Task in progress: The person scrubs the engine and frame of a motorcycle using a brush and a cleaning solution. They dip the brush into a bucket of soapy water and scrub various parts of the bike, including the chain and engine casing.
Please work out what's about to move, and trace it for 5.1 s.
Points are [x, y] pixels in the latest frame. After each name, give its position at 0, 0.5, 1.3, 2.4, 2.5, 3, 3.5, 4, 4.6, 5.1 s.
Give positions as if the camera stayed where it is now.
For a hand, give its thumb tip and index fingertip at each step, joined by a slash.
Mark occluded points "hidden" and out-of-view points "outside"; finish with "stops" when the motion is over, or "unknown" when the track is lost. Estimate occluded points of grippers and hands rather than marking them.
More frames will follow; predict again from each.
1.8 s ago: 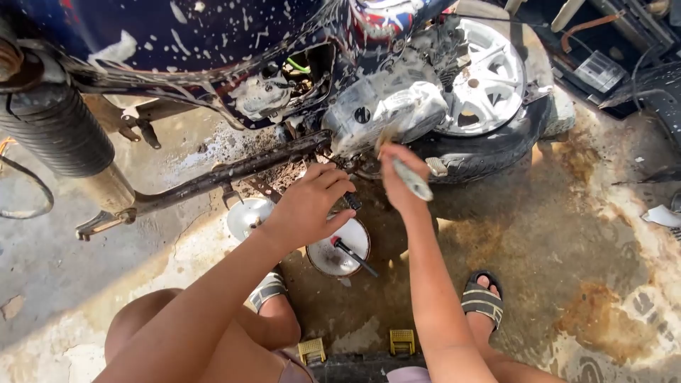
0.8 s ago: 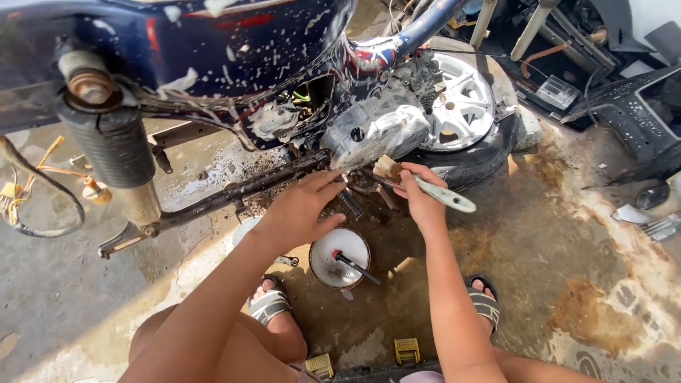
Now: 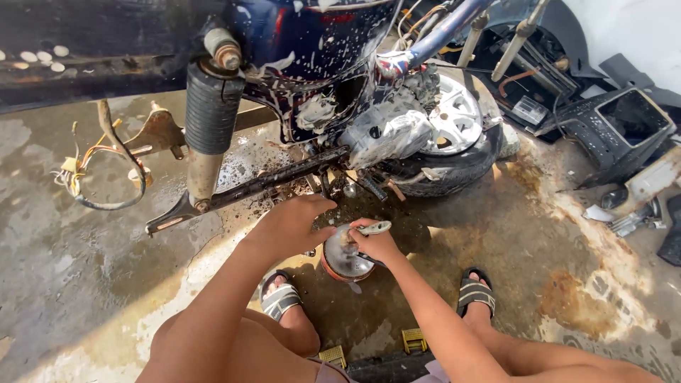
paintbrush with pale green handle: [365, 231] [444, 198] [422, 117] [421, 136] [422, 132] [412, 148] [412, 154] [414, 147] [425, 120] [435, 123]
left hand: [329, 229]/[334, 208] [373, 158]/[373, 143] [381, 133]/[377, 119] [376, 142]/[374, 129] [376, 141]/[374, 128] [379, 139]/[376, 127] [381, 139]/[378, 126] [381, 139]/[377, 124] [377, 142]/[373, 127] [379, 145]/[377, 129]
right hand: [350, 232]/[348, 229] [426, 194]/[427, 184] [413, 117]/[405, 106] [407, 128]/[393, 110] [406, 119]/[395, 103] [402, 144]/[389, 130] [401, 144]/[388, 137] [394, 136]/[389, 127] [420, 117]/[410, 106] [425, 128]/[418, 118]

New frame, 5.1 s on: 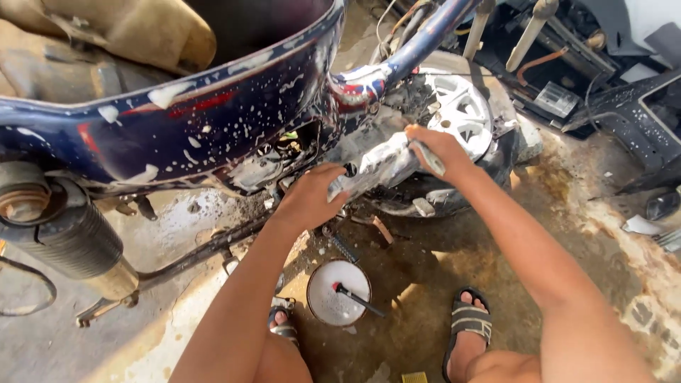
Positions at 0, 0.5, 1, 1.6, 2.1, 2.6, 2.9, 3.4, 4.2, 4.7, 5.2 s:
paintbrush with pale green handle: [421, 149] [426, 147] [435, 149] [456, 141] [453, 154] [458, 142] [465, 148] [445, 167] [455, 177] [372, 299] [391, 248]
left hand: [345, 193]/[344, 169] [344, 194]/[343, 171] [338, 193]/[338, 169] [347, 192]/[347, 169] [341, 195]/[340, 170] [339, 194]/[338, 169] [345, 192]/[344, 168] [353, 193]/[353, 168] [349, 200]/[350, 173] [294, 250]/[303, 223] [276, 246]/[289, 219]
right hand: [410, 154]/[400, 144] [409, 146]/[403, 136] [413, 152]/[407, 141] [431, 137]/[428, 131] [427, 149]/[423, 141] [436, 137]/[432, 129] [438, 144]/[438, 136] [424, 165]/[416, 155] [440, 169]/[436, 165] [354, 301]/[347, 295] [370, 259]/[374, 245]

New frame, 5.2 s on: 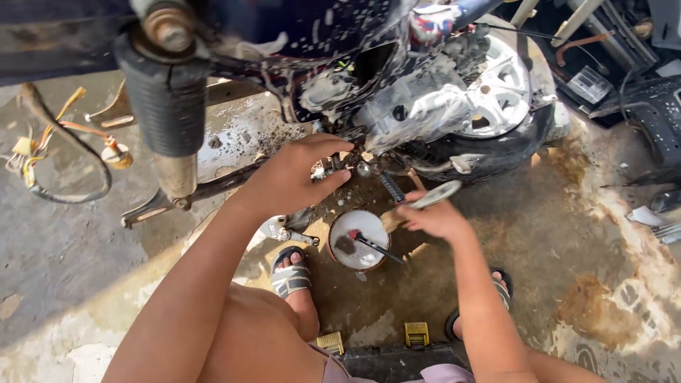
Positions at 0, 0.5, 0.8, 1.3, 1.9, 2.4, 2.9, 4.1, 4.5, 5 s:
paintbrush with pale green handle: [421, 202] [481, 154] [459, 153] [482, 151] [478, 150] [498, 146] [493, 149] [484, 148] [507, 153] [376, 233]
left hand: [340, 170]/[354, 145] [409, 176]/[410, 153] [414, 175]/[412, 153] [410, 173]/[410, 153] [420, 172]/[423, 152] [428, 172]/[430, 151] [429, 170]/[430, 149] [421, 175]/[421, 152] [407, 182]/[412, 155] [313, 205]/[324, 173]
right hand: [401, 209]/[403, 199] [466, 135]/[462, 131] [446, 138]/[442, 134] [473, 131]/[467, 124] [468, 131]/[463, 126] [490, 125]/[485, 120] [483, 129]/[477, 127] [471, 130]/[467, 127] [497, 134]/[491, 127] [362, 237]/[359, 234]

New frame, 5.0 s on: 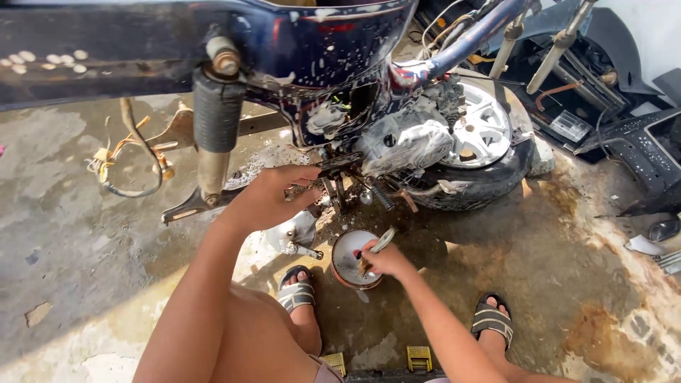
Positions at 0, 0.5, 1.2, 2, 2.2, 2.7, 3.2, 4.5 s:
paintbrush with pale green handle: [376, 249] [431, 214] [436, 172] [429, 185] [433, 179] [431, 185] [431, 177] [427, 176]
left hand: [314, 195]/[323, 172] [304, 198]/[318, 174] [328, 186]/[343, 165] [343, 189]/[354, 171] stops
right hand: [363, 252]/[360, 250] [413, 212]/[410, 209] [424, 164]/[419, 161] [417, 174]/[413, 170] [422, 169]/[417, 167] [416, 174]/[411, 169] [419, 169]/[413, 165] [416, 171]/[408, 165]

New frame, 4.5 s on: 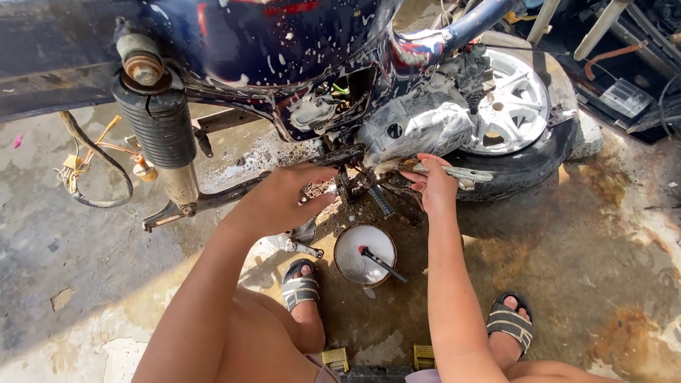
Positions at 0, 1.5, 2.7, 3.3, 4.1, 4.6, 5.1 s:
paintbrush with pale green handle: [438, 170] [446, 172] [438, 171] [459, 175] [459, 179] [446, 174] [453, 175]
left hand: [327, 196]/[341, 174] [335, 200]/[348, 177] [340, 203]/[352, 181] [351, 186]/[358, 168] [388, 169]/[392, 155] [364, 188]/[374, 171] [349, 192]/[358, 174]
right hand: [426, 165]/[417, 157] [435, 160]/[430, 157] [426, 159]/[422, 155] [446, 159]/[439, 152] [452, 173]/[450, 168] [431, 166]/[429, 164] [445, 165]/[443, 159]

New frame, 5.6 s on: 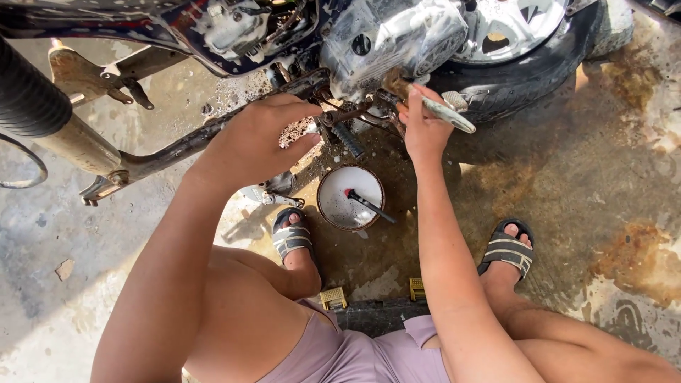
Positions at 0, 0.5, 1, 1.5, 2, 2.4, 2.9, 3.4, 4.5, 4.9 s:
paintbrush with pale green handle: [428, 102] [448, 109] [431, 119] [434, 113] [429, 117] [425, 129] [427, 119] [432, 128] [291, 249] [291, 249]
small black brush with red head: [370, 205] [370, 205] [370, 205] [370, 205] [370, 205] [370, 205] [370, 205] [370, 205] [362, 201] [358, 199]
left hand: [312, 136]/[321, 113] [310, 141]/[319, 117] [313, 142]/[325, 117] [307, 143]/[319, 120] [308, 146]/[317, 121] [296, 151]/[305, 127] [300, 153]/[311, 129] [301, 157]/[311, 132] [251, 192]/[263, 164] [260, 186]/[271, 160]
right hand: [411, 89]/[412, 83] [432, 98]/[433, 95] [421, 110]/[421, 107] [425, 107]/[420, 101] [442, 105]/[427, 110] [424, 106]/[419, 106] [419, 116]/[415, 114] [419, 104]/[418, 103] [373, 214]/[373, 199] [350, 209]/[355, 194]

